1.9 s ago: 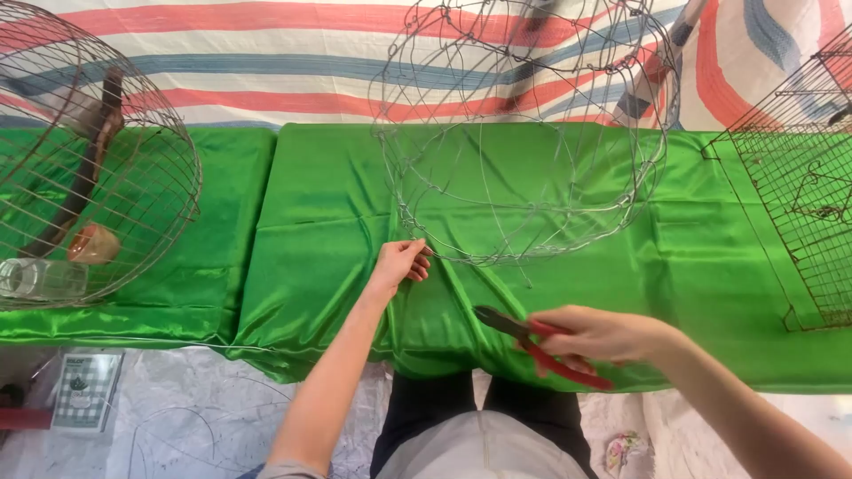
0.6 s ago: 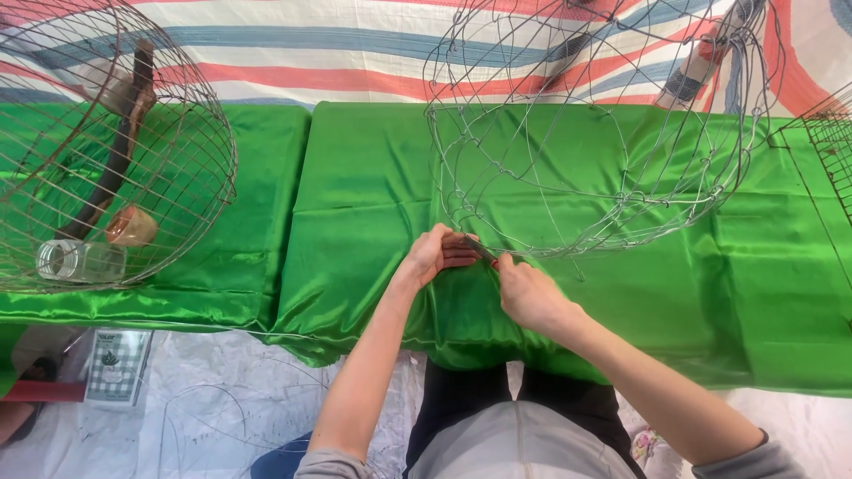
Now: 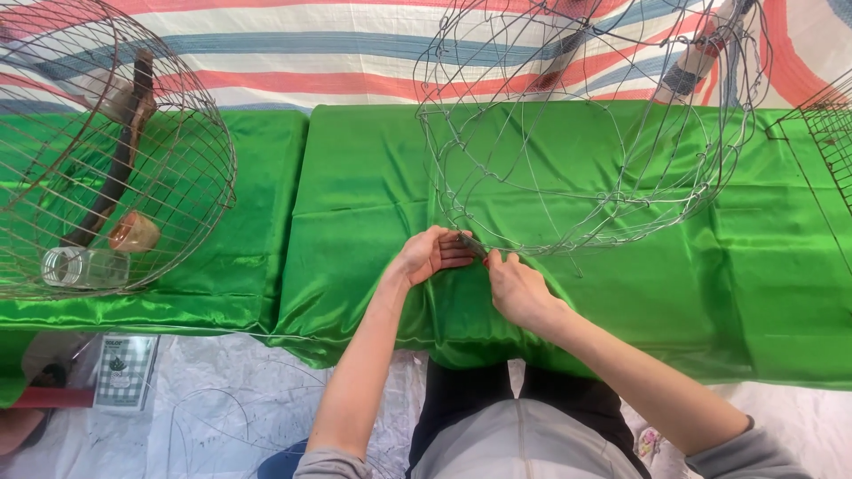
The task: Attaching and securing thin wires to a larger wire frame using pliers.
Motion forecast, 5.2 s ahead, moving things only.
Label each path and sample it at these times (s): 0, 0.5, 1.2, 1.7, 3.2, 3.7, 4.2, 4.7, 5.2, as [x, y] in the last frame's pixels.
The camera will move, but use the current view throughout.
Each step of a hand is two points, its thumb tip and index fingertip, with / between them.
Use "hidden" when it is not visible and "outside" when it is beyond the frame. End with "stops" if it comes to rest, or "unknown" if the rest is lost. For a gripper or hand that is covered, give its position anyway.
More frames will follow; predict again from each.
red-handled pliers: [494, 265] [496, 273] [488, 279] [476, 255] [544, 268] [537, 262] [549, 298] [487, 286] [490, 272]
left hand: [447, 232]/[472, 234] [451, 227]/[467, 227] [453, 225]/[462, 232] [454, 224]/[460, 230] [458, 232]/[458, 223] [458, 233]/[463, 217] [460, 237]/[463, 223] stops
right hand: [504, 291]/[500, 256] [491, 277]/[499, 281] [480, 267]/[474, 279] [477, 240]/[466, 241] [539, 276]/[530, 259] [534, 267]/[522, 253] [556, 319]/[548, 304] [488, 282]/[479, 284] [488, 271]/[480, 269]

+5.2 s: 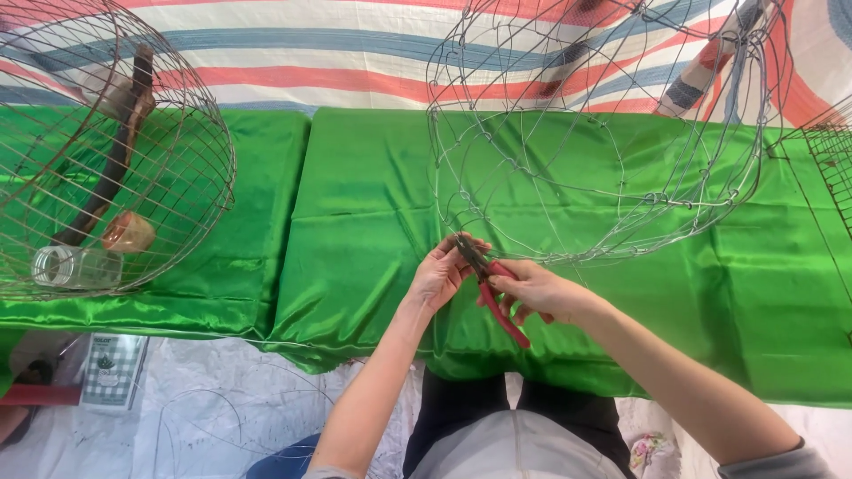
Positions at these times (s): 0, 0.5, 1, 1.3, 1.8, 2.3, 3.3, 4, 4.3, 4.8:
red-handled pliers: [494, 283] [499, 285] [503, 286] [498, 282] [499, 266] [522, 325] [784, 236] [792, 251] stops
left hand: [464, 243]/[466, 232] [464, 241]/[470, 231] [449, 235]/[468, 235] [447, 225]/[470, 237] [443, 225]/[465, 231] [444, 238]/[466, 239] [460, 244]/[470, 230] [465, 247]/[468, 232] [470, 247]/[471, 239] [461, 237]/[468, 233]
right hand: [490, 281]/[481, 278] [496, 284]/[481, 282] [492, 275]/[479, 285] [491, 268]/[476, 278] [487, 251]/[473, 249] [513, 320]/[483, 321] [766, 245]/[792, 231] [502, 288]/[488, 264] [493, 263]/[494, 258] [494, 258]/[495, 259]

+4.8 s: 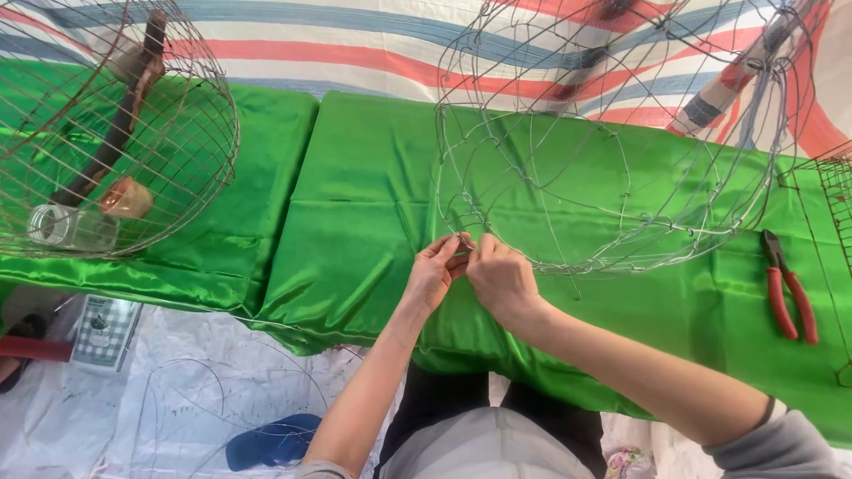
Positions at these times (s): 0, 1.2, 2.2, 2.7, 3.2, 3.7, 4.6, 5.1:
silver wire basket frame: [610, 128] [611, 124] [603, 122] [606, 118] [605, 121] [605, 124] [604, 114] [596, 97]
left hand: [458, 238]/[465, 234] [467, 247]/[466, 228] [458, 247]/[467, 236] [458, 253]/[466, 228] [459, 252]/[472, 235] [460, 253]/[470, 244] [463, 224]/[477, 233] [463, 212]/[478, 220]
right hand: [488, 262]/[489, 263] [467, 284]/[456, 275] [586, 245]/[592, 211] [554, 224]/[573, 164] [548, 227]/[558, 182] [555, 231]/[560, 186] [572, 302]/[575, 282] [510, 257]/[556, 231]

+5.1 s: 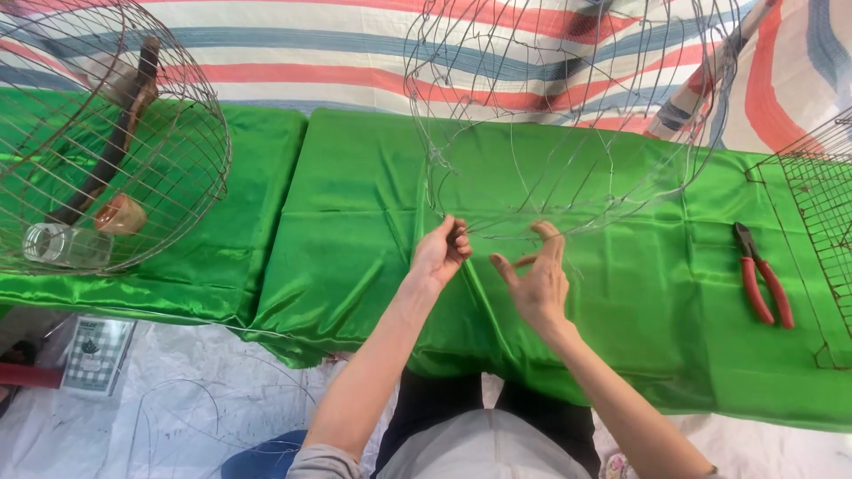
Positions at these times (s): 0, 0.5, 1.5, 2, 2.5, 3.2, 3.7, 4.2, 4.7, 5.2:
silver wire basket frame: [564, 101] [561, 98] [551, 104] [565, 113] [566, 116] [573, 111] [571, 115] [574, 118] stops
left hand: [448, 216]/[462, 223] [453, 214]/[468, 220] [466, 229]/[479, 235] [461, 231]/[475, 238] [459, 233]/[472, 240] [464, 230]/[477, 238] [468, 234]/[481, 242] stops
right hand: [493, 254]/[536, 228] [499, 234]/[541, 209] [531, 251]/[544, 231] [526, 259]/[543, 243] [509, 281]/[516, 261] [488, 256]/[485, 251] [512, 261]/[514, 262] [519, 256]/[514, 261] [524, 257]/[522, 263] [523, 260]/[519, 255]

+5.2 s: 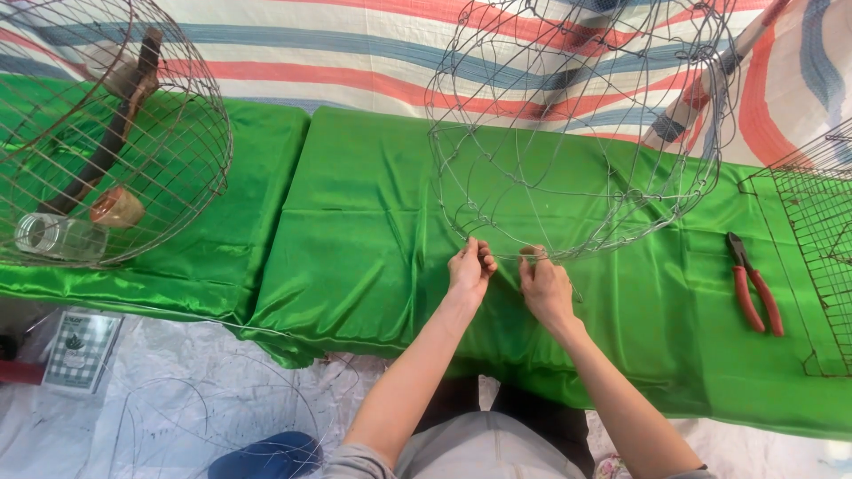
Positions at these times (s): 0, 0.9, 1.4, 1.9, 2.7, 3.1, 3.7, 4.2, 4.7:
silver wire basket frame: [580, 122] [580, 110] [579, 104] [582, 107] [579, 111] [578, 108] [578, 112] stops
left hand: [472, 237]/[484, 243] [478, 226]/[488, 228] [497, 224]/[498, 251] [497, 233]/[506, 234] [493, 245]/[503, 236] [499, 244]/[504, 229] [492, 240]/[501, 242] [492, 240]/[500, 252] [490, 241]/[498, 254]
right hand: [523, 262]/[520, 256] [499, 249]/[519, 256] [505, 226]/[525, 247] [508, 238]/[525, 249] [510, 224]/[520, 251] [512, 225]/[521, 250] [503, 236]/[512, 254] [500, 240]/[509, 258] [500, 247]/[508, 258]

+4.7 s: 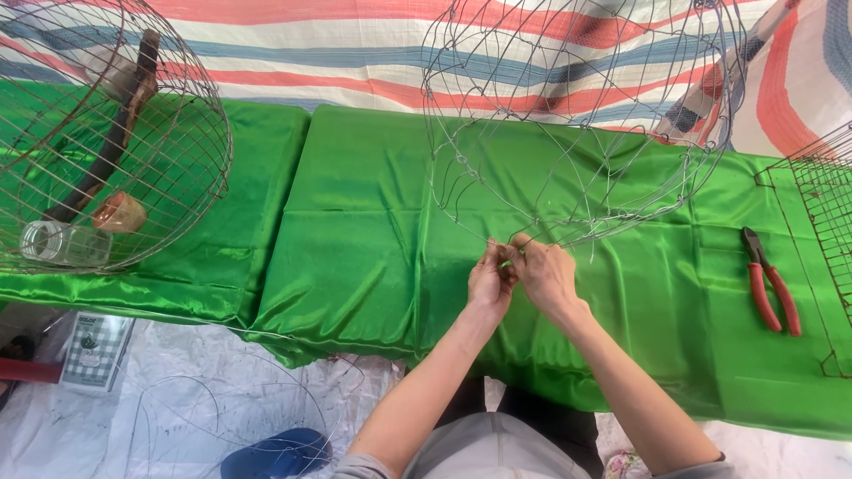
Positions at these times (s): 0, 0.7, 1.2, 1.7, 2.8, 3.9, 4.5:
right hand: [503, 247]/[512, 258] [509, 246]/[517, 257] [508, 247]/[519, 259] [509, 253]/[518, 262] [509, 251]/[518, 262] [501, 255]/[510, 257] [510, 264]/[514, 232]

